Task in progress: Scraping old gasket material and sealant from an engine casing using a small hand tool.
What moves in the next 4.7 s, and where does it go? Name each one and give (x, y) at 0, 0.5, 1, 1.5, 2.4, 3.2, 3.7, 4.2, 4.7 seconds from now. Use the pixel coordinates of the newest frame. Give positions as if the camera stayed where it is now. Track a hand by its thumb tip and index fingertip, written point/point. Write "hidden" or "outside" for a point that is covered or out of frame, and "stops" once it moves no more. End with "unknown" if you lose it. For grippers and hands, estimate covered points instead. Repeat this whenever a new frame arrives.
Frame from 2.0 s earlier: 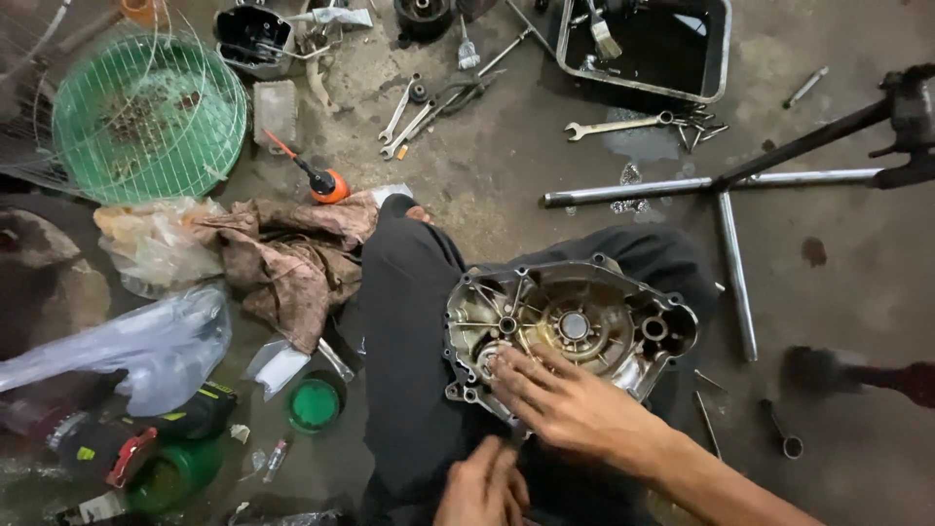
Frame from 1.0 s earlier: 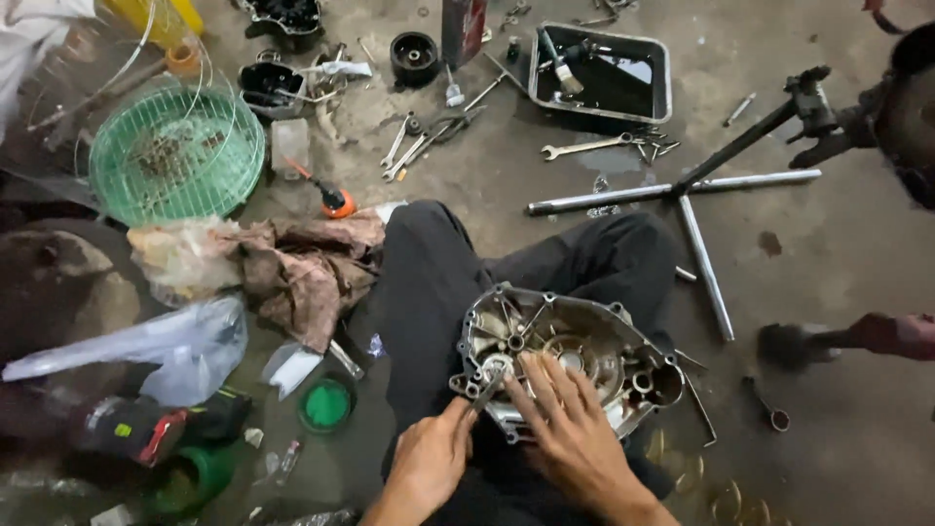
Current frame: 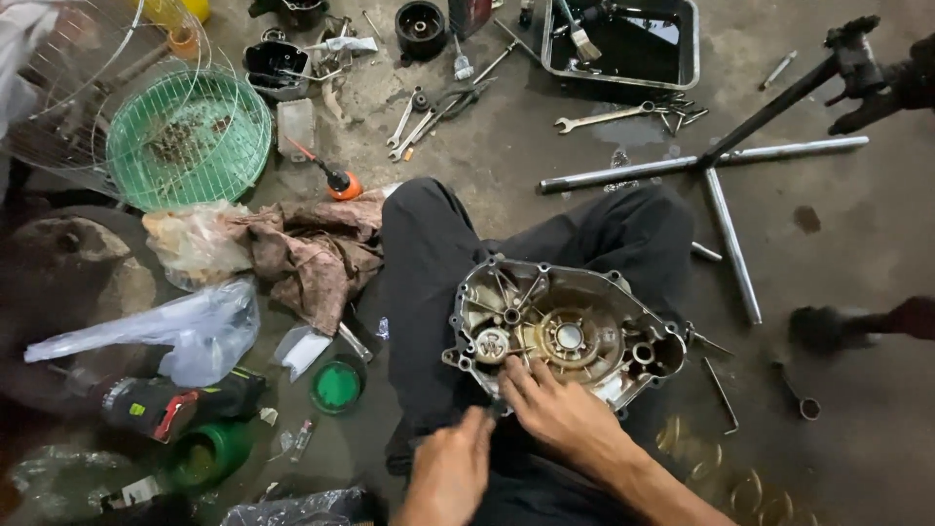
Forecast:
thin metal scraper tool: (497, 409) (478, 376) (481, 383) (482, 384) (479, 382) (485, 389) (505, 418) (494, 384) (488, 378)
left hand: (485, 432)/(482, 425) (472, 393)/(465, 397) (473, 401)/(467, 403) (474, 403)/(467, 405) (468, 401)/(465, 400) (476, 409)/(471, 412) (498, 437)/(493, 432) (479, 415)/(473, 411) (473, 409)/(462, 412)
right hand: (532, 397)/(511, 366) (537, 396)/(492, 344) (536, 396)/(495, 350) (537, 395)/(496, 350) (538, 397)/(494, 348) (535, 397)/(497, 352) (527, 395)/(518, 376) (545, 414)/(518, 338) (546, 420)/(556, 363)

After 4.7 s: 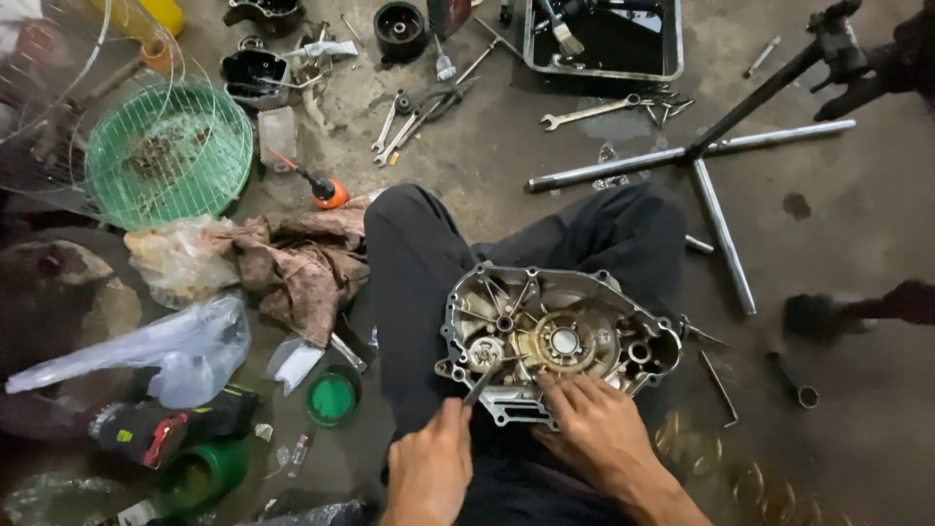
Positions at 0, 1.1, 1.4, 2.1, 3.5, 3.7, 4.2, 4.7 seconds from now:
silver engine casing cover: (560, 345) (568, 359) (565, 391) (557, 394) (550, 402) stops
thin metal scraper tool: (479, 387) (427, 384) (436, 416) (482, 455) (483, 461) (483, 455) (478, 447) (476, 450)
left hand: (465, 420)/(454, 423) (407, 428)/(416, 401) (423, 452)/(429, 407) (461, 488)/(466, 445) (469, 495)/(449, 441) (468, 482)/(453, 438) (473, 481)/(466, 453) (469, 482)/(466, 456)
right hand: (540, 427)/(546, 369) (567, 442)/(540, 404) (579, 489)/(535, 432) (495, 446)/(482, 419) (482, 452)/(479, 430) (484, 444)/(482, 423) stops

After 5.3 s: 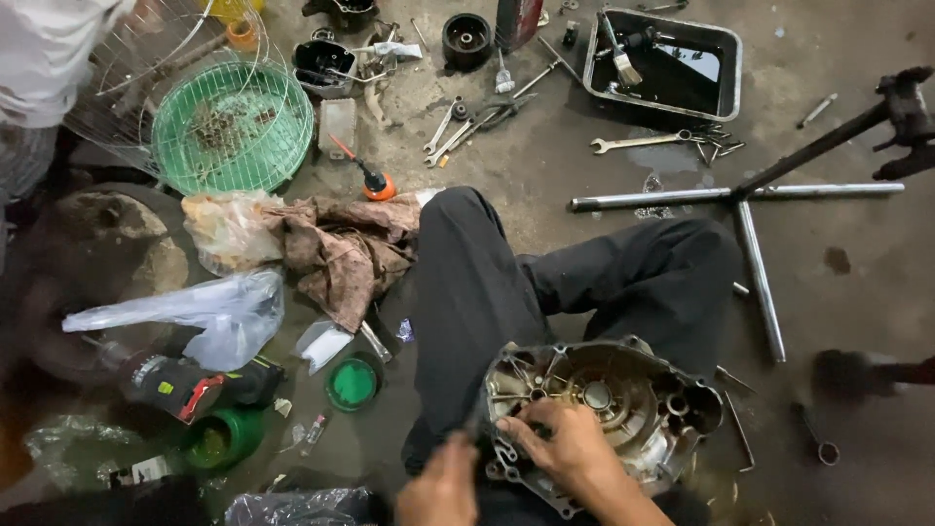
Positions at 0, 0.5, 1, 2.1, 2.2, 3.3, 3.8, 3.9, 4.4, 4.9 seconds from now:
thin metal scraper tool: (475, 418) (508, 458) (502, 455) (499, 450) (498, 443) (501, 451) (506, 444) (505, 442) (506, 455) (507, 452)
left hand: (466, 462)/(462, 435) (491, 490)/(483, 453) (493, 488)/(487, 458) (485, 480)/(489, 456) (484, 473)/(487, 456) (486, 470)/(465, 401) (489, 468)/(484, 418) (492, 465)/(485, 420) (491, 475)/(482, 421) (491, 474)/(482, 425)
right hand: (506, 427)/(525, 425) (525, 450)/(521, 444) (519, 445)/(522, 435) (515, 444)/(520, 429) (514, 439)/(520, 428) (524, 455)/(522, 424) (528, 441)/(528, 424) (526, 439)/(526, 429) (532, 448)/(526, 428) (528, 447)/(526, 428)

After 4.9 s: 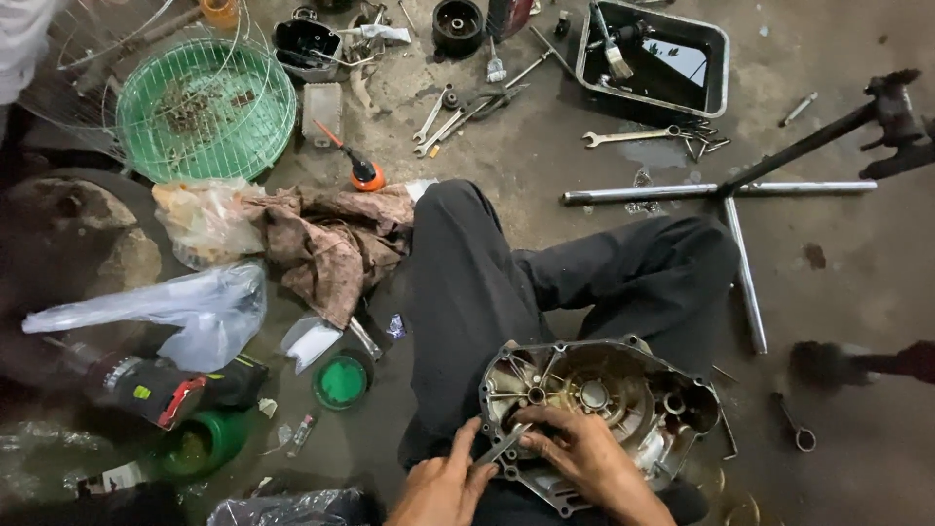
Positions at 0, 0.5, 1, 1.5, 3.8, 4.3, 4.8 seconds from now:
thin metal scraper tool: (500, 447) (501, 443) (502, 445) (499, 433) (496, 417) (505, 419) (509, 427)
left hand: (484, 469)/(474, 420) (487, 462)/(476, 421) (487, 471)/(473, 422) (486, 458)/(475, 415) (478, 450)/(476, 412) (486, 447)/(479, 408) (489, 451)/(479, 403)

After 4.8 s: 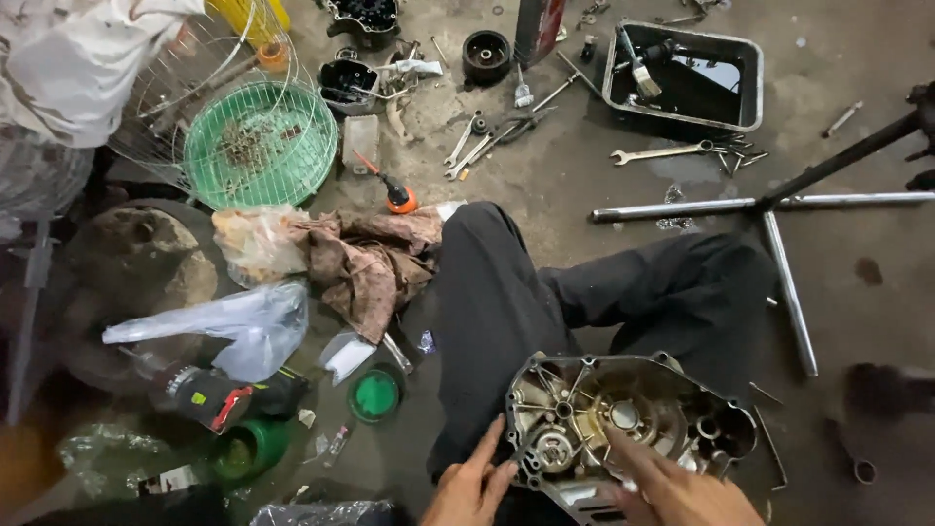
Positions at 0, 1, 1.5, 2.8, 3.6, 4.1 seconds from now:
thin metal scraper tool: (527, 446) (522, 441) (512, 433) (509, 433) (498, 421) (514, 438)
left hand: (507, 470)/(498, 421) (501, 465)/(496, 419) (496, 453)/(498, 419) (492, 458)/(494, 419) (482, 444)/(483, 422) (494, 466)/(498, 435)
right hand: (601, 483)/(607, 423) (529, 455)/(535, 432) (530, 458)/(532, 432) (528, 432)/(540, 440) (524, 431)/(530, 431) (523, 447)/(532, 443)

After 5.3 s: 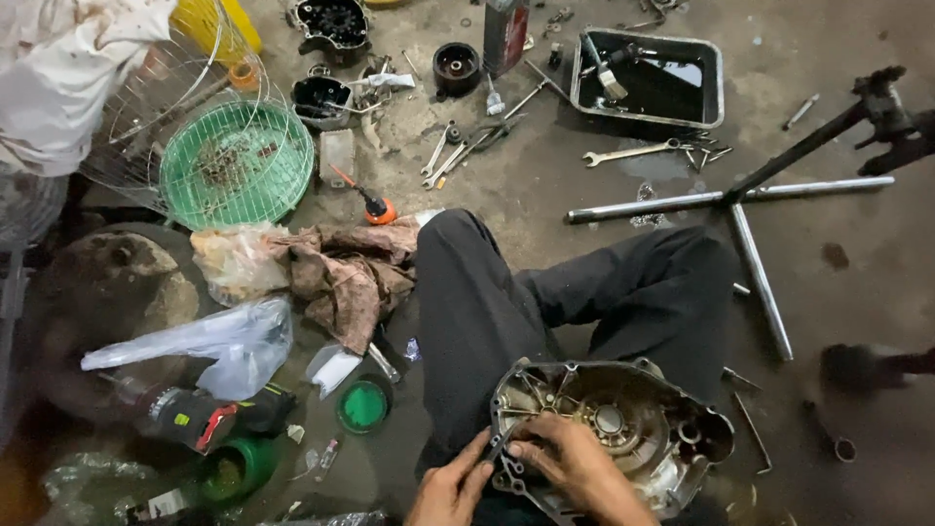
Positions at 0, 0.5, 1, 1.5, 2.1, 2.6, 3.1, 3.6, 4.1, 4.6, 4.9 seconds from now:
silver engine casing cover: (608, 440) (614, 436) (614, 436) (615, 436) (617, 437) (611, 436) (603, 434) (594, 433) (575, 441) (560, 420) (560, 420)
thin metal scraper tool: (500, 444) (498, 441) (495, 440) (495, 442) (498, 445) (471, 412) (375, 406) (442, 366) (434, 413) (474, 416) (611, 388)
left hand: (483, 469)/(487, 435) (486, 466)/(490, 439) (485, 467)/(491, 436) (485, 467)/(490, 440) (488, 470)/(492, 440) (460, 446)/(461, 411) (360, 401)/(415, 386) (440, 422)/(440, 390) (429, 416)/(444, 398) (465, 453)/(485, 425) (576, 414)/(593, 378)
right hand: (514, 451)/(515, 442) (508, 446)/(521, 441) (509, 447)/(522, 442) (508, 444)/(524, 446) (509, 448)/(519, 443) (513, 451)/(525, 452) (525, 420)/(524, 405) (532, 380)/(538, 355) (570, 367)/(562, 355) (748, 462)/(759, 432) (669, 510)/(706, 456)

